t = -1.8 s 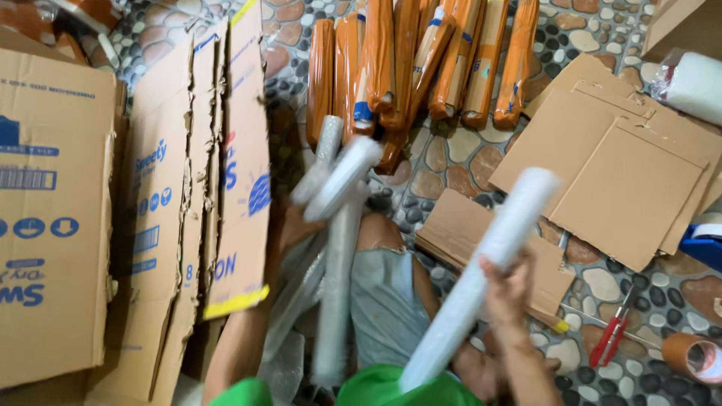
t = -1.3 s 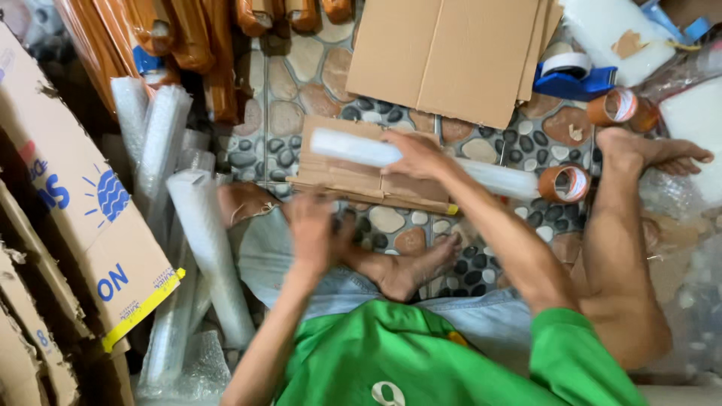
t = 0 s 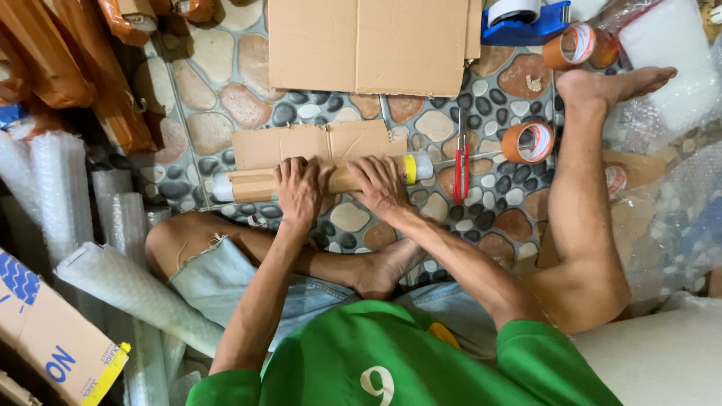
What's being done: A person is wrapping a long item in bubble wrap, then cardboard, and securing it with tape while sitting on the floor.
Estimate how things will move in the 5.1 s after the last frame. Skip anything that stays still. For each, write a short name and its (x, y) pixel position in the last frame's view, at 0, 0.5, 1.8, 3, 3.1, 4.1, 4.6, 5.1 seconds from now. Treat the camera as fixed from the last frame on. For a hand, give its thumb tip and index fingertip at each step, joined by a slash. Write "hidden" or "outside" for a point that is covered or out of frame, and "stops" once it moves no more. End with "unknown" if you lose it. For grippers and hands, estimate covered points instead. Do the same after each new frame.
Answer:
bubble-wrapped long roll: (324, 178) (340, 204) (332, 199) (310, 121) (306, 135) (336, 172) (342, 160) (340, 166)
cardboard sheet with yellow strip: (322, 164) (333, 193) (332, 199) (313, 128) (309, 141) (336, 171) (342, 160) (340, 166)
orange tape roll: (527, 142) (527, 142) (527, 142) (527, 142) (527, 142) (528, 140) (402, 192) (363, 196)
left hand: (336, 175)/(320, 166) (348, 229)/(331, 193) (350, 227)/(331, 186) (353, 174)/(345, 177) (346, 175)/(340, 181) (329, 182)/(323, 164) (365, 202)/(326, 160) (351, 201)/(327, 166)
right hand: (351, 195)/(346, 165) (353, 226)/(368, 196) (351, 220)/(362, 196) (334, 245)/(358, 223) (332, 247)/(354, 225) (505, 162)/(530, 147) (406, 220)/(408, 207) (365, 225)/(374, 177)

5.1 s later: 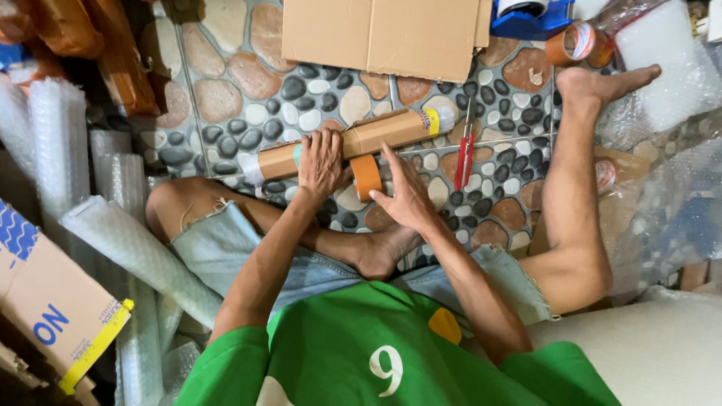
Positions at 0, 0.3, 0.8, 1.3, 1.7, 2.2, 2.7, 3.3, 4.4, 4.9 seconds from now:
bubble-wrapped long roll: (347, 143) (350, 138) (350, 140) (352, 141) (352, 143) (349, 141) (351, 143) (348, 150) (344, 145) (409, 194)
cardboard sheet with yellow strip: (347, 143) (350, 138) (350, 140) (352, 141) (352, 143) (349, 141) (351, 143) (348, 150) (344, 145) (409, 194)
orange tape roll: (367, 177) (367, 175) (367, 178) (368, 179) (366, 181) (366, 180) (365, 181) (365, 186) (362, 164) (351, 182)
left hand: (356, 180)/(335, 142) (358, 179)/(336, 139) (360, 179)/(336, 137) (357, 168)/(338, 137) (357, 167)/(338, 140) (360, 177)/(338, 139) (358, 174)/(341, 141) (368, 183)/(337, 143) (358, 179)/(335, 141) (401, 216)/(403, 213)
right hand: (372, 201)/(383, 154) (373, 192)/(365, 159) (368, 186)/(365, 149) (371, 189)/(378, 154) (370, 189)/(375, 163) (376, 188)/(373, 159) (375, 195)/(370, 173) (369, 159)/(373, 154) (358, 157)/(382, 153) (406, 202)/(409, 199)

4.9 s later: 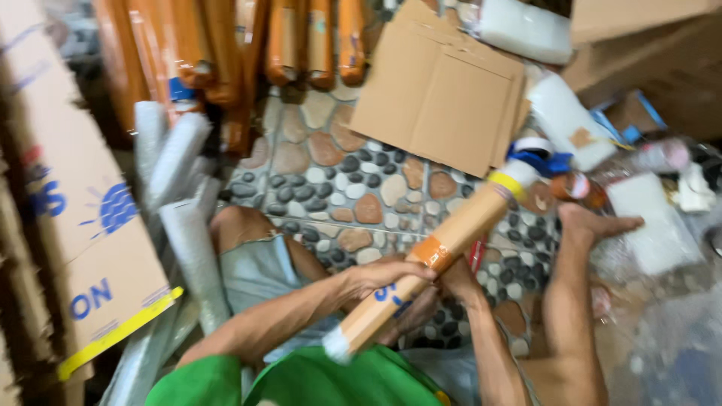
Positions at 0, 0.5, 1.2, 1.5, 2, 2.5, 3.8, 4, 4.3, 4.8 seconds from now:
bubble-wrapped long roll: (434, 259) (374, 218) (356, 224) (355, 222) (459, 227) hidden hidden hidden hidden hidden
cardboard sheet with yellow strip: (434, 259) (378, 217) (360, 220) (361, 218) (448, 220) (338, 179) (376, 197) (322, 183) (313, 202) (349, 231)
orange tape roll: (383, 241) (374, 254) (428, 261) (456, 265) (513, 272) (399, 227) (408, 199) (390, 220) (406, 234) (428, 253)
left hand: (427, 274)/(425, 276) (397, 242)/(387, 216) (369, 223)/(359, 220) (412, 257)/(407, 226) (476, 246)/(484, 200) (288, 131)/(310, 133) (376, 163)/(346, 111) (307, 139)/(283, 110) (246, 136)/(226, 125) (409, 277)/(430, 246)
right hand: (425, 272)/(428, 270) (372, 250)/(375, 252) (419, 243)/(450, 244) (417, 244)/(448, 247) (503, 263)/(503, 263) (388, 238)/(398, 234) (387, 189)/(400, 208) (377, 227)/(385, 227) (384, 257)/(401, 269) (424, 264)/(441, 266)

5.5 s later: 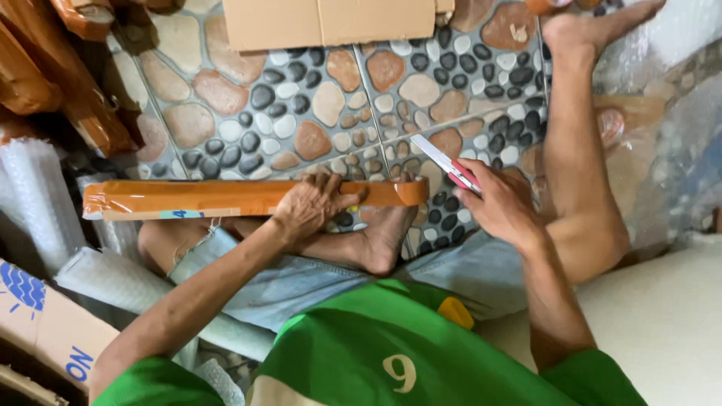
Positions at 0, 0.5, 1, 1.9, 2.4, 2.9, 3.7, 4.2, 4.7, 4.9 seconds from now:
cardboard sheet with yellow strip: (226, 200) (170, 223) outside outside stops
orange tape roll: (413, 192) (413, 192) (458, 143) (522, 95) stops
red utility knife: (453, 169) (405, 143) (463, 109) stops
cardboard sheet with blue print: (329, 23) (329, 23) (329, 23) (313, 50) (316, 123) (314, 136) (316, 117) (309, 128) (330, 134) (327, 141)
bubble-wrapped long roll: (158, 302) (158, 302) (158, 302) (158, 302) (158, 302) (158, 302) (158, 302) (158, 302) (184, 323) (174, 232)
left hand: (341, 214)/(357, 203) (292, 217)/(328, 196) (183, 118)/(226, 90) (301, 163)/(298, 111) (322, 190)/(317, 139) (326, 187)/(324, 183) (281, 178)/(282, 184) (285, 192)/(278, 176) (225, 313)/(193, 328) (236, 290)/(187, 287)
right hand: (458, 201)/(455, 174) (411, 175)/(409, 148) (450, 165)/(463, 158) (388, 127)/(368, 113) (357, 173)/(367, 154) (383, 182)/(378, 169) (392, 171)/(400, 169) (380, 187)/(390, 172) (381, 196)/(376, 174) (384, 198)/(381, 183)

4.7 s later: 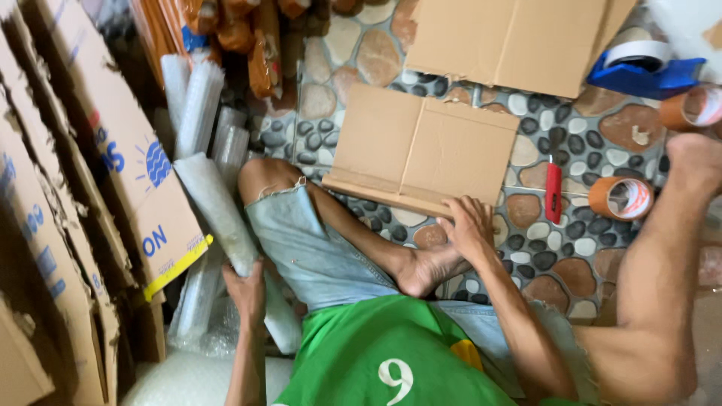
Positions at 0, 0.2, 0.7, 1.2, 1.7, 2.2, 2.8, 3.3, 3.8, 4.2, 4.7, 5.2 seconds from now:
cardboard sheet with blue print: (423, 152) (418, 156) (425, 161) (411, 152) (422, 140) (429, 136) (418, 155) (413, 154) (413, 148) (416, 150) (420, 152) (439, 96)
bubble-wrapped long roll: (235, 250) (274, 170) (408, 190) (403, 190) (405, 174) (414, 174) (401, 188) (398, 183) (405, 162) (411, 157) (412, 157) hidden
left hand: (266, 260)/(237, 261) (290, 240)/(259, 218) (421, 206)/(412, 179) (419, 189)/(411, 182) (348, 154)/(326, 148) (342, 149)/(335, 150) (400, 196)/(401, 177) (408, 219)/(406, 180) (418, 185)/(412, 158) (427, 188)/(419, 135) (422, 179)/(429, 142) (449, 134)/(431, 133)
right hand: (440, 227)/(444, 207) (441, 230)/(444, 216) (438, 230)/(447, 218) (436, 211)/(452, 189) (426, 205)/(440, 175) (425, 201)/(441, 170) (419, 212)/(437, 186) (422, 199)/(437, 185) (431, 154)/(448, 139) (423, 153)/(442, 152) (432, 184)/(448, 151) (397, 205)/(431, 195)

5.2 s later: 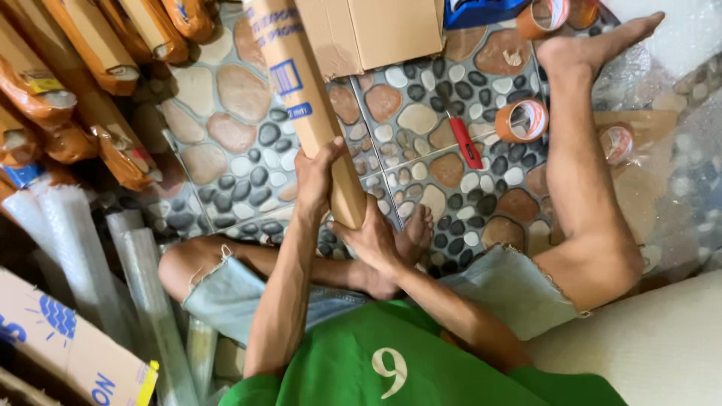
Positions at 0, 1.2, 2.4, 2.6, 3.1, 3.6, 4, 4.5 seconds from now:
orange tape roll: (520, 121) (360, 203) (369, 197) (372, 198) (368, 200) (370, 193) (347, 208) (321, 225)
cardboard sheet with blue print: (310, 113) (338, 173) (327, 183) (331, 179) (330, 178) (323, 160) (369, 229) (297, 196)
bubble-wrapped long roll: hidden (332, 175) (322, 184) (326, 181) (325, 180) (318, 164) (363, 240) (293, 197)
left hand: (342, 139)/(328, 141) (340, 197)/(330, 162) (369, 209)/(328, 165) (368, 211)/(330, 166) (357, 189)/(328, 162) (338, 187)/(316, 132) (360, 230)/(386, 242) (338, 211)/(327, 176)
right hand: (329, 230)/(357, 201) (370, 223)/(370, 202) (325, 154)/(327, 148) (332, 161)/(328, 141) (334, 172)/(345, 154) (353, 220)/(360, 188) (389, 230)/(396, 227) (309, 246)/(313, 230)

